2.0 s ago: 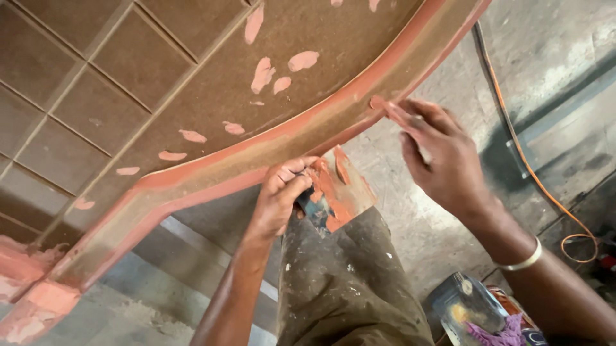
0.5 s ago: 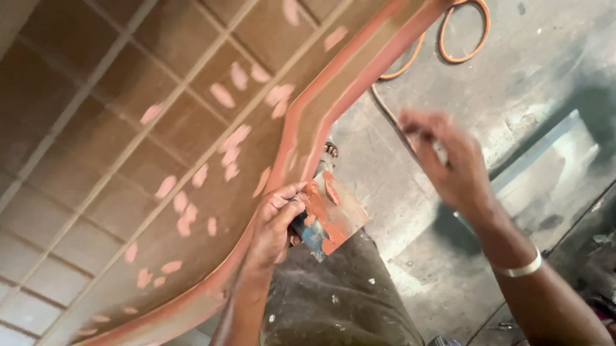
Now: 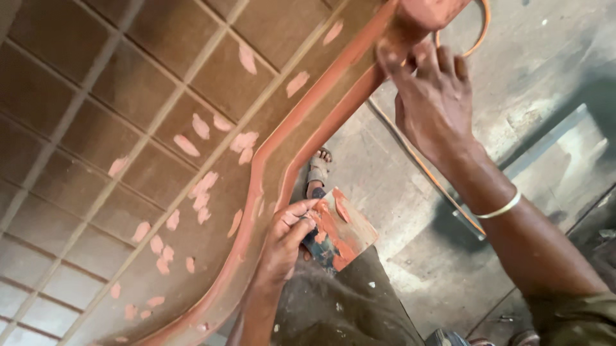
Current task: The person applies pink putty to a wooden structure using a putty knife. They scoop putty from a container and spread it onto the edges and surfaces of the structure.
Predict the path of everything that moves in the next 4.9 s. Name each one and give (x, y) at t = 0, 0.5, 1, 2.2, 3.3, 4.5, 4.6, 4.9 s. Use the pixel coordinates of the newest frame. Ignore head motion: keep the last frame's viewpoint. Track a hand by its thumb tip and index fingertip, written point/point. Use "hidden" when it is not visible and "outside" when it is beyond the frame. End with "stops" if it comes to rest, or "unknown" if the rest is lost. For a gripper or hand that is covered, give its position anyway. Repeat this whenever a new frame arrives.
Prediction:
putty knife with wide metal blade: (337, 232) (338, 232) (341, 238) outside outside outside outside outside
left hand: (312, 221)/(325, 206) (314, 222)/(326, 206) (316, 228)/(327, 211) outside outside outside outside outside
right hand: (413, 86)/(390, 45) (433, 74)/(416, 42) (436, 74)/(419, 35) outside outside outside outside outside

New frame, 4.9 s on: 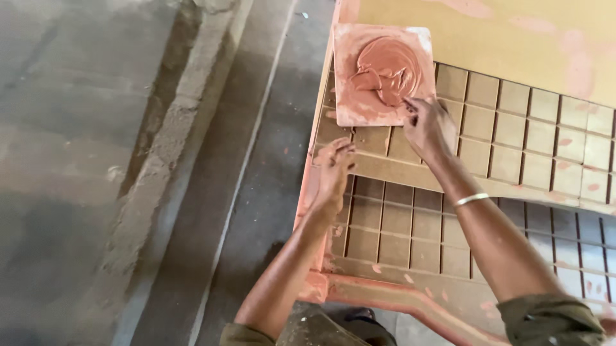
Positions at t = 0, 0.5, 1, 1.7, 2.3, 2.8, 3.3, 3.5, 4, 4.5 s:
putty knife with wide metal blade: (397, 94) (372, 93) (359, 118) (378, 84) (382, 113) (429, 264) outside outside outside outside
left hand: (350, 155)/(348, 142) (346, 145)/(343, 133) (340, 141)/(340, 130) (334, 152)/(337, 140) (322, 178)/(322, 162) (423, 302)/(418, 286) outside outside outside outside
right hand: (409, 118)/(409, 105) (373, 108)/(370, 102) (365, 119)/(364, 116) (372, 105)/(363, 92) (383, 122)/(381, 113) (459, 271)/(434, 246) outside outside outside outside

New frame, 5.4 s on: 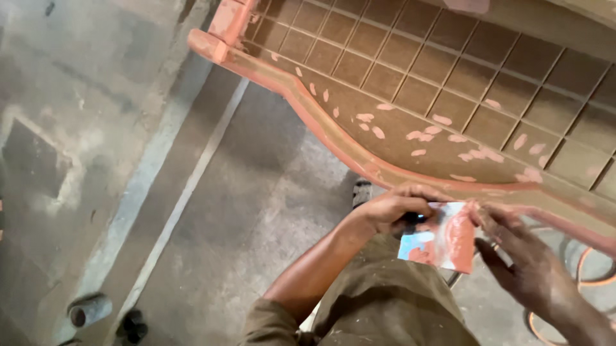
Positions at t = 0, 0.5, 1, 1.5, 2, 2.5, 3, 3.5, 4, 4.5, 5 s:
putty knife with wide metal blade: (438, 235) (356, 219) (258, 170) (232, 148) (229, 148) (225, 151) (222, 152) (216, 161) (259, 199) (309, 259) (411, 265)
left hand: (429, 215)/(447, 208) (340, 200)/(364, 190) (249, 158)/(261, 152) (222, 137)/(235, 130) (221, 136)/(235, 131) (221, 138)/(234, 131) (217, 140)/(230, 132) (215, 146)/(229, 142) (256, 181)/(273, 183) (307, 237)/(330, 244) (421, 242)/(440, 255)
right hand: (485, 247)/(473, 210) (397, 208)/(366, 187) (275, 162)/(253, 148) (250, 118)/(257, 101) (252, 132)/(261, 110) (262, 126)/(268, 106) (252, 145)/(256, 136) (240, 154)/(256, 132) (282, 186)/(298, 160) (379, 255)/(403, 240) (428, 310)/(436, 285)

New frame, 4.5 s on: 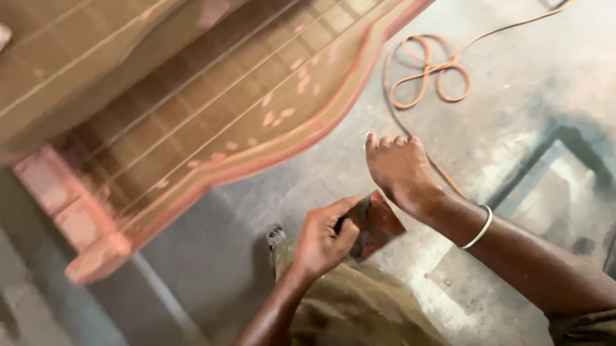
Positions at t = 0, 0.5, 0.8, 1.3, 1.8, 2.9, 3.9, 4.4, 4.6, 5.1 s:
putty knife with wide metal blade: (372, 227) (399, 138) (407, 82) (450, 28) outside outside outside outside outside (296, 8)
left hand: (348, 222)/(362, 199) (380, 123)/(396, 113) (390, 71)/(403, 63) (428, 22)/(437, 18) outside outside outside outside outside (285, 4)/(287, 3)
right hand: (383, 161)/(375, 135) (445, 131)/(424, 118) (474, 94)/(452, 84) outside outside outside outside outside outside outside

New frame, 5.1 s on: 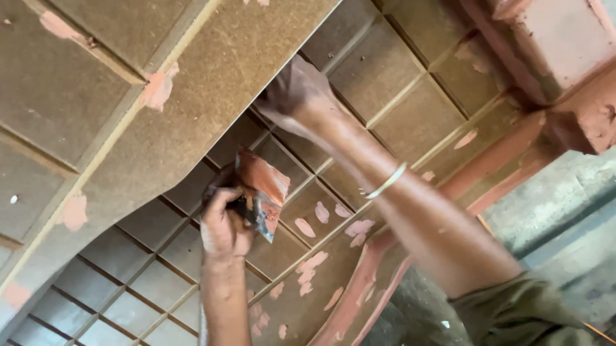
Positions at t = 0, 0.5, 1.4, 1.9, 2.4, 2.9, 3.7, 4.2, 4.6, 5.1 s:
putty knife with wide metal blade: (260, 192) (319, 208) (254, 155) (220, 183) (217, 191) (204, 196) (257, 232) (279, 243) (242, 180) (185, 195)
left hand: (237, 190)/(244, 163) (296, 189)/(305, 167) (222, 157)/(224, 131) (189, 181)/(198, 157) (185, 191)/(195, 166) (177, 198)/(184, 180) (232, 215)/(243, 194) (262, 222)/(283, 207) (211, 180)/(220, 158) (151, 196)/(163, 165)
right hand: (274, 69)/(276, 58) (390, 219)/(331, 185) (325, 118)/(319, 133) (236, 53)/(253, 46) (241, 23)/(233, 27) (260, 36)/(255, 4) (314, 229)/(245, 205) (317, 223)/(270, 208) (303, 186)/(278, 173) (203, 56)/(203, 49)

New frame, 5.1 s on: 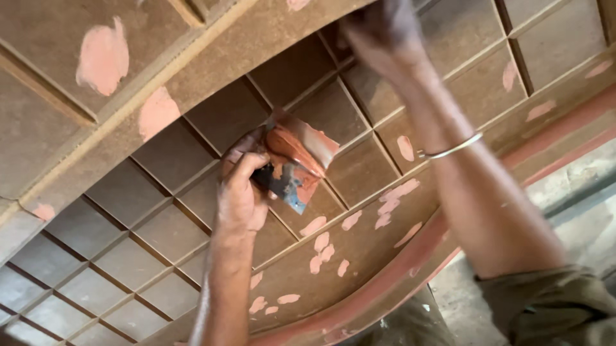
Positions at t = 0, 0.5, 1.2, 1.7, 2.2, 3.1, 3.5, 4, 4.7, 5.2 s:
putty knife with wide metal blade: (295, 162) (280, 165) (275, 175) (373, 238) (417, 247) (260, 160) (324, 193) (424, 163) (397, 120) (411, 113)
left hand: (261, 155)/(273, 124) (247, 161)/(259, 132) (248, 165)/(263, 146) (342, 214)/(363, 188) (397, 221)/(417, 198) (231, 152)/(245, 135) (292, 168)/(307, 143) (387, 145)/(402, 122) (354, 121)/(365, 88) (372, 113)/(389, 88)

